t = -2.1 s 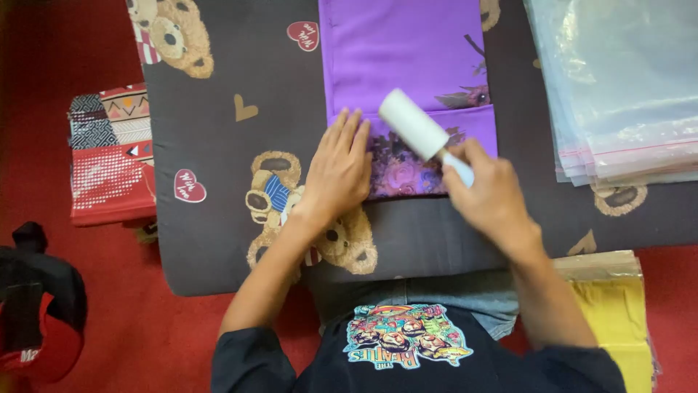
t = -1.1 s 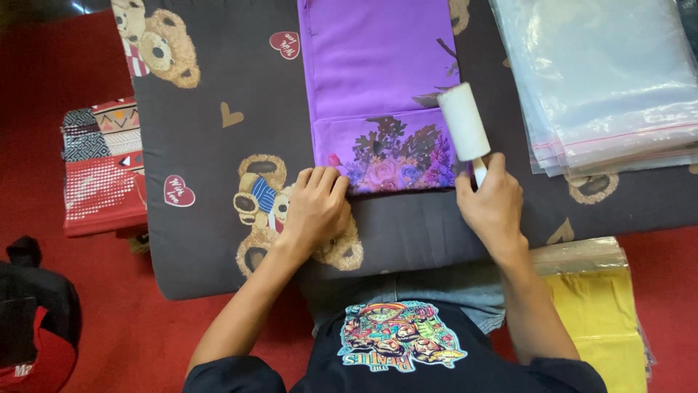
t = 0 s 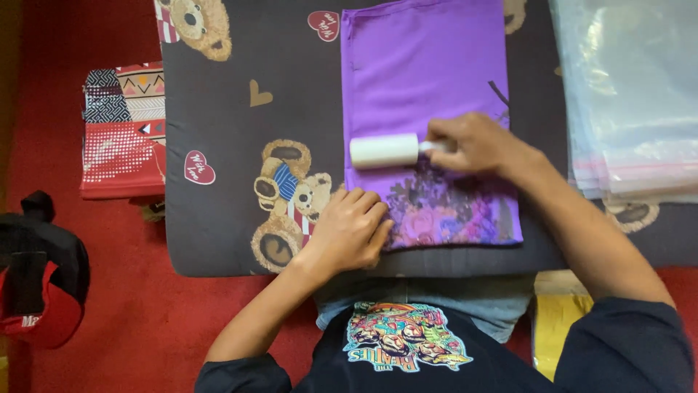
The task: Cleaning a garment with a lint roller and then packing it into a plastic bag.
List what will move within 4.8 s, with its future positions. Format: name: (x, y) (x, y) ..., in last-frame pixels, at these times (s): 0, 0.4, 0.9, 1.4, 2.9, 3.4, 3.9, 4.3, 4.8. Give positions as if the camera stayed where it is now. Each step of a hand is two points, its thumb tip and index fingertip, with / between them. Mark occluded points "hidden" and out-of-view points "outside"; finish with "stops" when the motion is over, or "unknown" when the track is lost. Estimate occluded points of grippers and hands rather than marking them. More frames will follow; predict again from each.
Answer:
white lint roller: (395, 151) (385, 45) (415, 83) (479, 11) (539, 74) (509, 128) (432, 147) (403, 154) (392, 23)
left hand: (388, 221)/(381, 215) (398, 153)/(388, 155) (371, 97)/(361, 41) (374, 87)/(362, 41) (381, 83)/(361, 40) (383, 87)/(362, 41) (377, 85)/(376, 54) (350, 53)/(364, 38) (373, 87)/(381, 57)
right hand: (434, 154)/(436, 144) (420, 50)/(429, 38) (453, 114)/(454, 97) (499, 54)/(507, 40) (551, 123)/(560, 109) (530, 169)/(536, 158) (462, 185)/(461, 167) (454, 157)/(448, 149) (425, 48)/(433, 42)

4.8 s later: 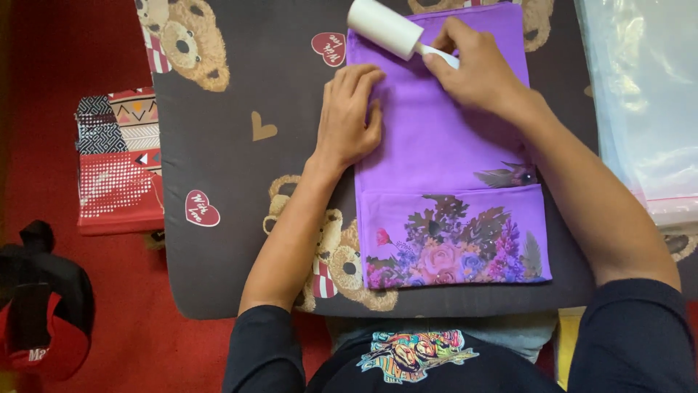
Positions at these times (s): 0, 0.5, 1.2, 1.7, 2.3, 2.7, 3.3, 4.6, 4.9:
white lint roller: (395, 33) (452, 69) (441, 119) (542, 86) (569, 110) (515, 157) (398, 187) (489, 234) (485, 266)
left hand: (375, 106)/(383, 75) (382, 102)/(364, 54) (384, 100)/(366, 52) (384, 100)/(364, 52) (386, 99)/(367, 51) (385, 99)/(367, 52) (348, 77)/(380, 64) (403, 202)/(407, 193) (383, 288)/(395, 254)
right hand: (432, 60)/(441, 53) (478, 116)/(487, 101) (472, 166)/(479, 149) (553, 145)/(569, 131) (574, 172)/(590, 161) (528, 214)/(540, 201) (443, 216)/(440, 202) (513, 260)/(531, 252) (514, 283)/(524, 274)

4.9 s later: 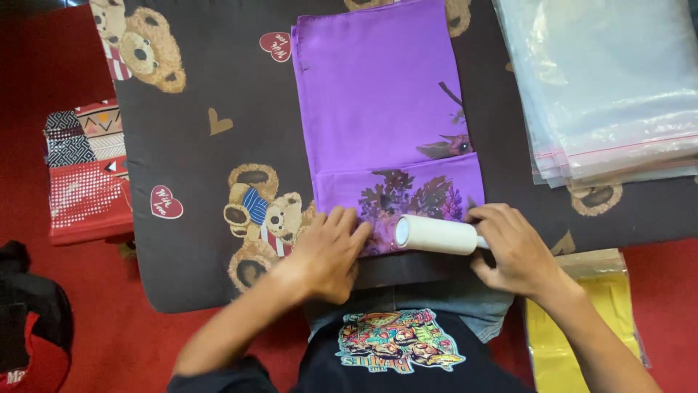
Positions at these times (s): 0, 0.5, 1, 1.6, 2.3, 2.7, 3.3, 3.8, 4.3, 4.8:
white lint roller: (443, 236) (493, 207) (494, 44) (463, 28) (442, 110) (418, 147) (438, 139) (380, 175) (353, 178) (374, 89)
purple floral garment: (386, 126) (386, 127) (386, 119) (390, 111) stops
left hand: (350, 267)/(359, 234) (330, 239)/(340, 233) (311, 135)/(311, 129) (322, 108)/(308, 90) (348, 116)/(355, 98) (348, 116)/(354, 99) (345, 110)/(353, 98) (316, 93)/(348, 91) (292, 86)/(329, 78) (312, 97)/(324, 91)
right hand: (471, 248)/(476, 237) (489, 212)/(500, 204) (477, 101)/(487, 79) (461, 84)/(481, 71) (456, 158)/(460, 146) (438, 198)/(442, 184) (454, 187)/(460, 177) (417, 206)/(415, 192) (399, 182)/(393, 174) (408, 119)/(407, 108)

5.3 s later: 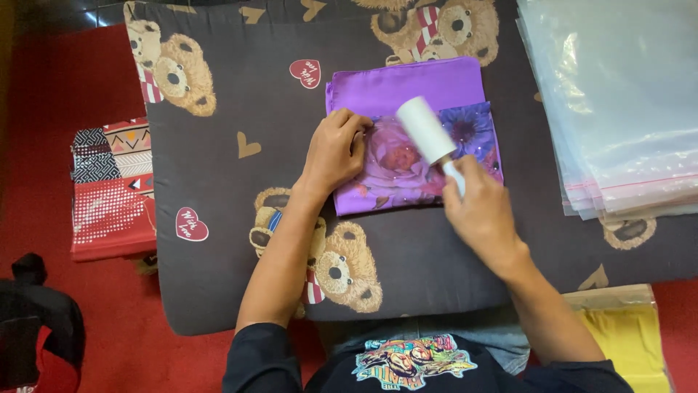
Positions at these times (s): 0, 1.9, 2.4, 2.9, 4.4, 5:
white lint roller: (431, 139) hidden (543, 15) (484, 163) hidden (485, 212)
purple floral garment: (413, 136) (405, 23) (410, 30) (402, 107) hidden (397, 130)
left hand: (360, 134)/(370, 128) (336, 66)/(336, 50) (333, 64)/(338, 33) (359, 200)/(362, 201) (312, 10)/(322, 5) (353, 243)/(359, 230)
right hand: (451, 182)/(455, 167) (485, 22)/outside (524, 65)/(527, 43) (497, 199)/(499, 185) (561, 48)/(558, 23) (502, 233)/(498, 214)

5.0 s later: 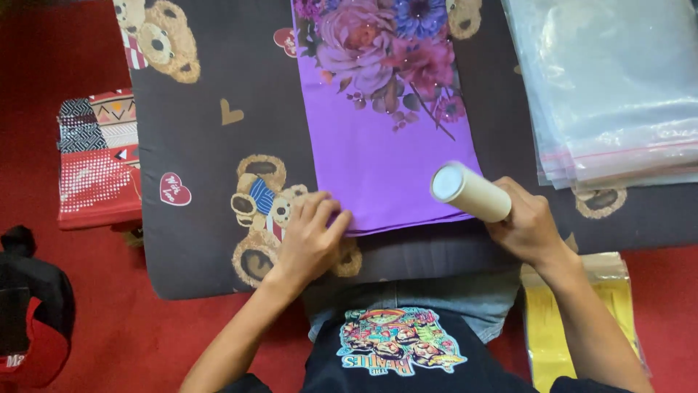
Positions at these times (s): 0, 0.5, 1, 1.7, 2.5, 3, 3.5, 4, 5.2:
white lint roller: (473, 193) (469, 200) (369, 138) (367, 247) (397, 237) (454, 214) (416, 214) (512, 164) (458, 114)
left hand: (341, 223)/(346, 210) (348, 235)/(343, 225) (316, 100)/(324, 93) (317, 106)/(329, 101) (340, 142)/(348, 115) (374, 182)/(376, 143) stops
right hand: (489, 215)/(485, 195) (490, 230)/(484, 209) (406, 155)/(410, 137) (407, 248)/(404, 237) (428, 260)/(430, 248) (460, 256)/(468, 248) (436, 250)/(440, 241) (509, 210)/(520, 203) (478, 152)/(486, 141)

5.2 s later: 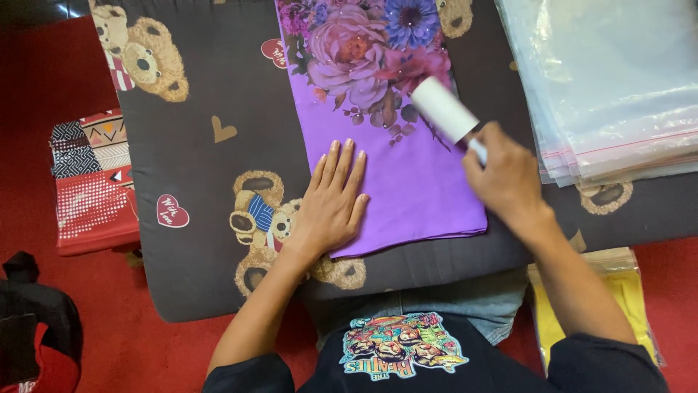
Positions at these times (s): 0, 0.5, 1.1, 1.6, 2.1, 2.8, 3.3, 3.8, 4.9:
white lint roller: (449, 116) (405, 122) (378, 125) (356, 200) (344, 142) (387, 115) (460, 45) (420, 67) (368, 72)
left hand: (367, 196)/(364, 153) (339, 132)/(342, 120) (294, 90)/(316, 70) (282, 87)/(312, 65) (274, 89)/(307, 62) (335, 118)/(325, 79) (338, 119)/(326, 79) (338, 120)/(325, 81) (337, 121)/(338, 107)
right hand: (472, 153)/(480, 142) (437, 149)/(443, 133) (419, 148)/(418, 134) (405, 199)/(395, 188) (387, 151)/(381, 139) (416, 145)/(419, 129) (472, 92)/(481, 77) (446, 106)/(453, 90) (407, 87)/(412, 67)

